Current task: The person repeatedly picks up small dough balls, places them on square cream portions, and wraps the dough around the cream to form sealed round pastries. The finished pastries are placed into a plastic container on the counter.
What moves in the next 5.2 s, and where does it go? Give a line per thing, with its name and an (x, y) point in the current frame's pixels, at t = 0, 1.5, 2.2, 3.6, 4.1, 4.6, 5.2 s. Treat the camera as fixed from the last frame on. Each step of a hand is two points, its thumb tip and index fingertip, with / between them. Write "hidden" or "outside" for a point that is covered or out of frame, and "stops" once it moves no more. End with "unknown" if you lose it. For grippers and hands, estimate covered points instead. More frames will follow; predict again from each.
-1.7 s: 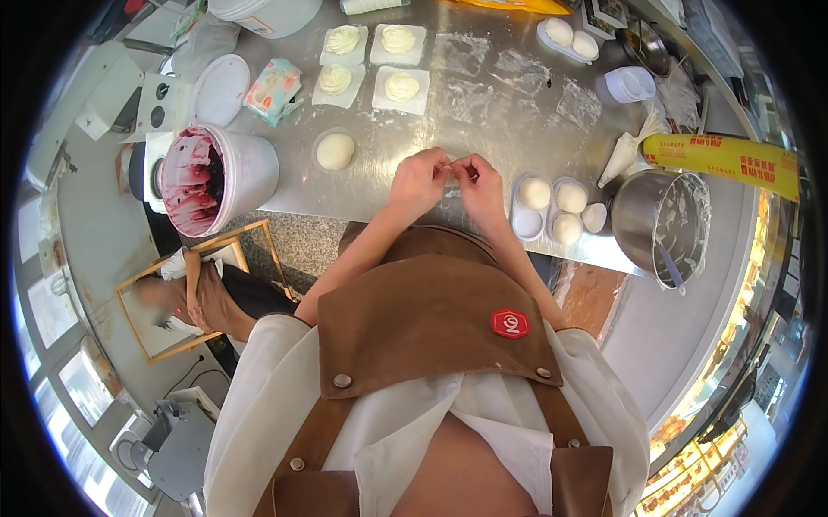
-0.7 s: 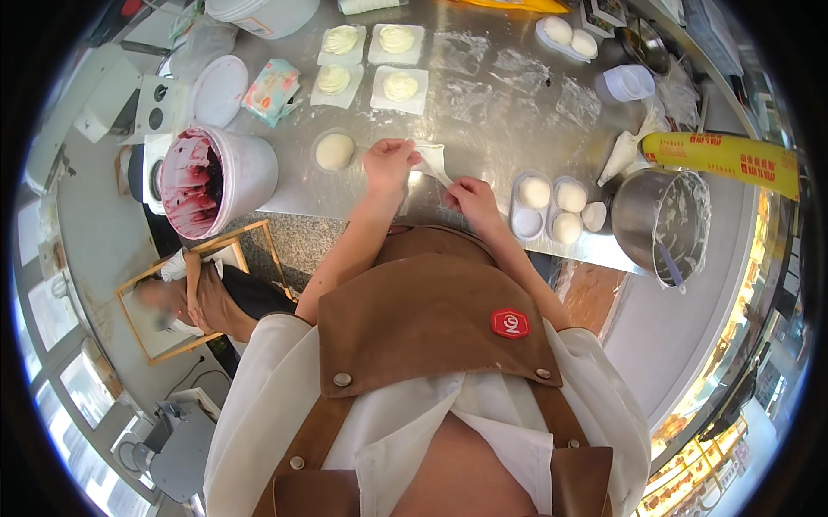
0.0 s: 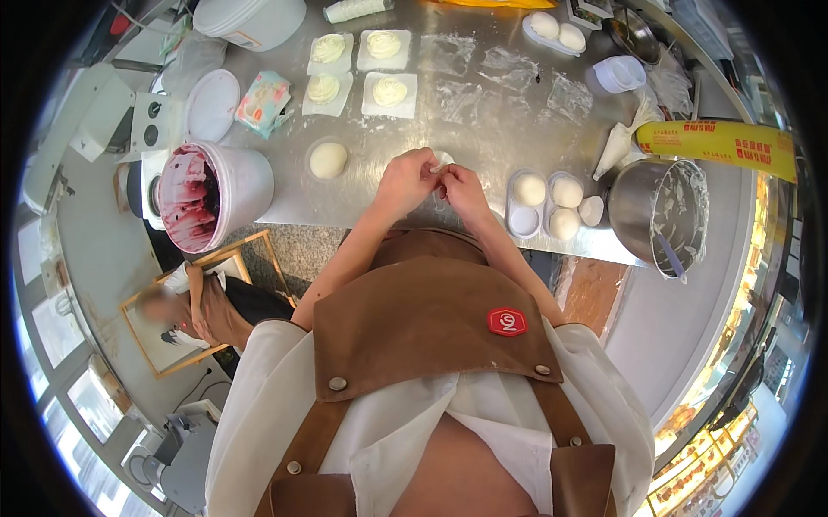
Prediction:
left hand: (435, 171)/(430, 168) (424, 161)/(421, 160) (427, 165)/(429, 164) (421, 167)/(421, 166) (402, 160)/(399, 159) (441, 165)/(442, 165) (435, 175)/(437, 154)
right hand: (442, 177)/(434, 183) (448, 162)/(452, 163) (435, 171)/(445, 164) (452, 162)/(454, 161) (467, 162)/(471, 161) (455, 166)/(458, 164) (463, 163)/(466, 162)

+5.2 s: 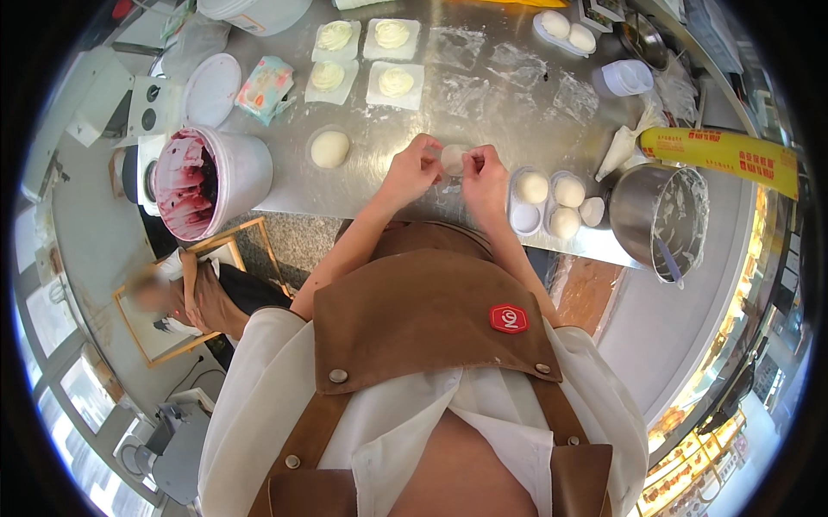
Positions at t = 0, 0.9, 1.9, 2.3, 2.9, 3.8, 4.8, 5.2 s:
white cream-filled dough pastry: (452, 159) (454, 163) (448, 176) (446, 172) (448, 169) (457, 166) (461, 155) (455, 155)
left hand: (439, 168)/(442, 147) (449, 169)/(446, 161) (447, 169)/(443, 166) (447, 165)/(444, 162) (448, 167)/(445, 162) (447, 161)/(445, 159) (446, 151)/(450, 148) (445, 140)/(460, 153)
right hand: (467, 157)/(471, 156) (464, 161)/(466, 161) (457, 169)/(460, 166) (457, 162)/(459, 161) (456, 165)/(456, 162) (469, 159)/(466, 162) (454, 166)/(471, 132) (450, 170)/(468, 135)

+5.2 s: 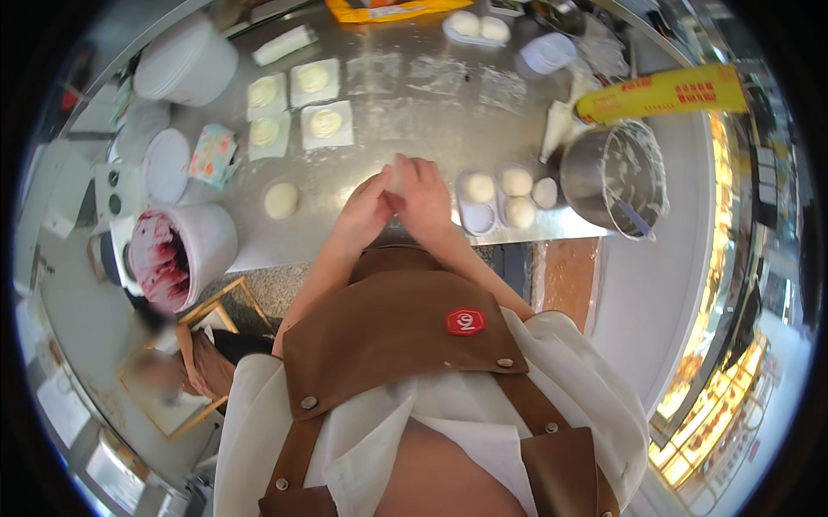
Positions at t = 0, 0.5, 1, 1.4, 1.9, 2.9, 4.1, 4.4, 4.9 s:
stack of white fluted paper liners: (545, 193) (544, 193) (546, 185) (471, 173) (437, 175) (420, 180) stops
single white fluted paper liner: hidden hidden hidden hidden hidden (441, 153) (406, 180) (407, 182) hidden
left hand: (382, 166)/(400, 174) (384, 172)/(399, 176) (386, 175)/(402, 177) (377, 174)/(394, 176) (375, 174)/(393, 176) (368, 170)/(387, 170) (363, 164)/(386, 165) (369, 168)/(389, 168) (380, 172)/(393, 168)
right hand: (394, 193)/(401, 156) (547, 212)/(550, 197) (542, 192)/(547, 196) (465, 179)/(482, 186) (437, 184)/(445, 182) (449, 170)/(451, 164) (407, 201)/(404, 191) (405, 201)/(406, 192) (399, 203)/(404, 172)

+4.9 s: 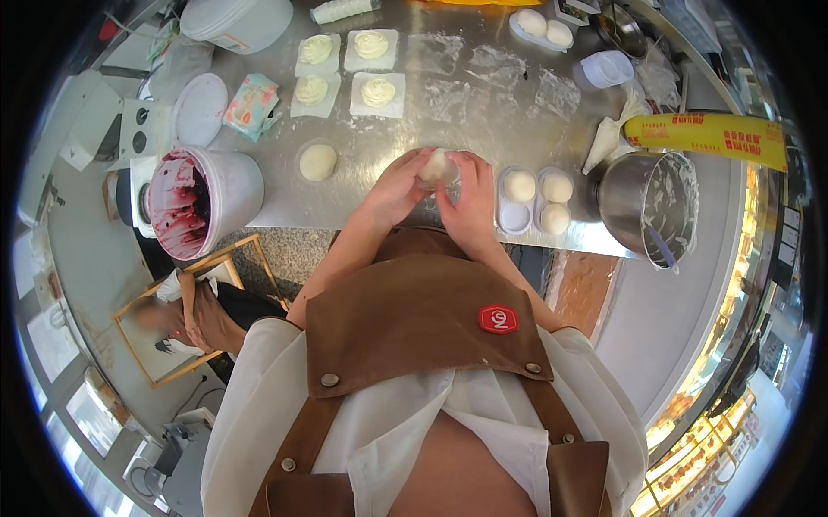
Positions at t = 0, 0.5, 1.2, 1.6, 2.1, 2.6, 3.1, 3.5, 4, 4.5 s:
white cream-filled dough pastry: (436, 167) (452, 162) (458, 161) (465, 159) (451, 166) (451, 170) (452, 174) (461, 180) (494, 216) (515, 220)
single white fluted paper liner: hidden hidden (438, 167) (436, 164) (444, 173) hidden hidden hidden (492, 198) (508, 226)
left hand: (427, 151)/(440, 150) (429, 154)/(440, 148) (435, 165)/(447, 165) (428, 160)/(444, 157) (433, 151)/(449, 151) (429, 152)/(453, 151) (436, 156)/(459, 159) (441, 155)/(466, 160) (498, 198)/(507, 200) (519, 220)/(511, 203)
right hand: (442, 185)/(453, 156) (440, 174)/(469, 147) (446, 167)/(470, 148) (456, 167)/(471, 142) (447, 182)/(461, 145) (445, 189)/(461, 151) (452, 188)/(460, 153) (454, 193)/(475, 161) (510, 219)/(505, 222) (522, 234)/(519, 237)

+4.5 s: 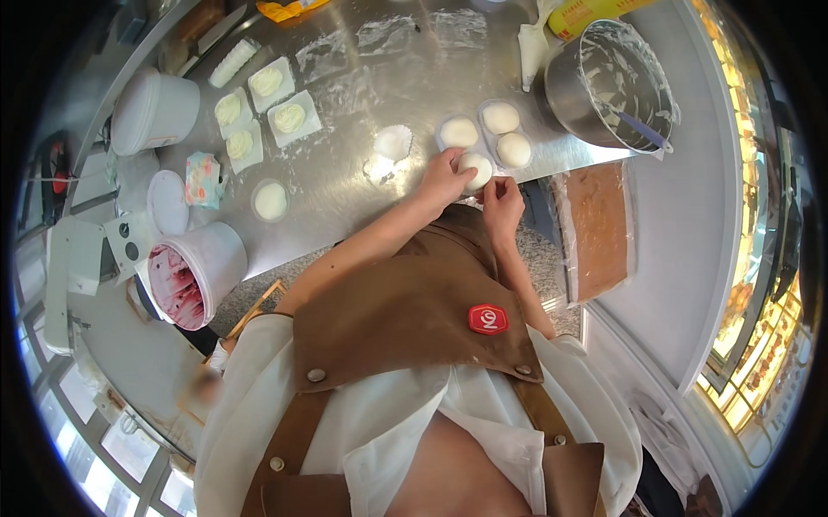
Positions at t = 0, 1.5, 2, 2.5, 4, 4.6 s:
square dough wrapper with cream: (292, 118) (292, 118) (292, 118) (292, 118) (323, 123) (337, 168)
left hand: (477, 167)/(465, 154) (459, 172)/(452, 162) outside outside (319, 148)/(310, 148) (326, 191)/(315, 188)
right hand: (491, 180)/(490, 183) (483, 187)/(484, 195) (476, 166)/(477, 173) (444, 164)/(446, 168) (374, 129)/(378, 129) (380, 145)/(382, 145)

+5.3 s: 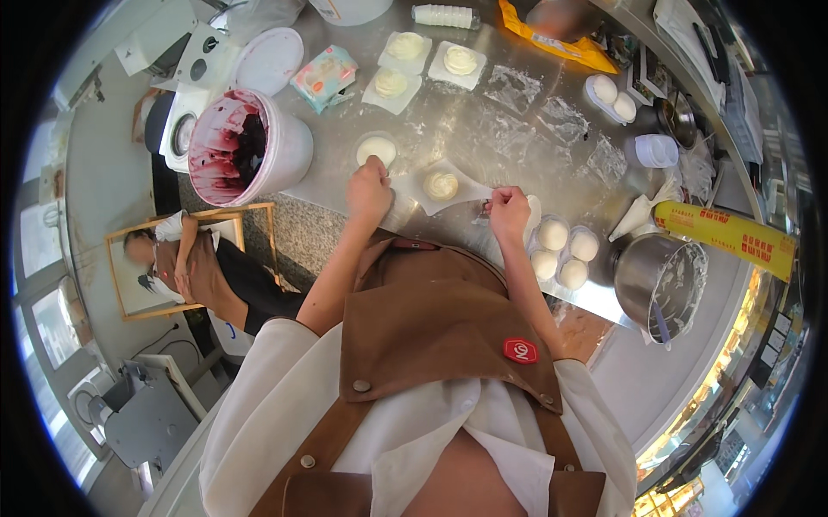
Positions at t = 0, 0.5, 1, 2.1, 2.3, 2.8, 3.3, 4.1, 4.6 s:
square dough wrapper with cream: (441, 186) (448, 187) (448, 189) (443, 196) (453, 199) (455, 199) (451, 195) (456, 184) (456, 182)
left hand: (384, 179)/(380, 174) (439, 187)/(434, 181) (436, 185)/(437, 180) (418, 178)/(421, 172) (447, 192)/(451, 184) (448, 196)/(446, 189) (438, 189)/(433, 187) (435, 181)/(431, 177) (448, 186)/(447, 181)
right hand: (496, 193)/(496, 195) (458, 190)/(461, 191) (455, 193)/(460, 191) (467, 201)/(469, 199) (460, 199)/(465, 196) (467, 195)/(470, 188) (465, 213)/(472, 206) (484, 186)/(485, 188) (453, 191)/(459, 185)

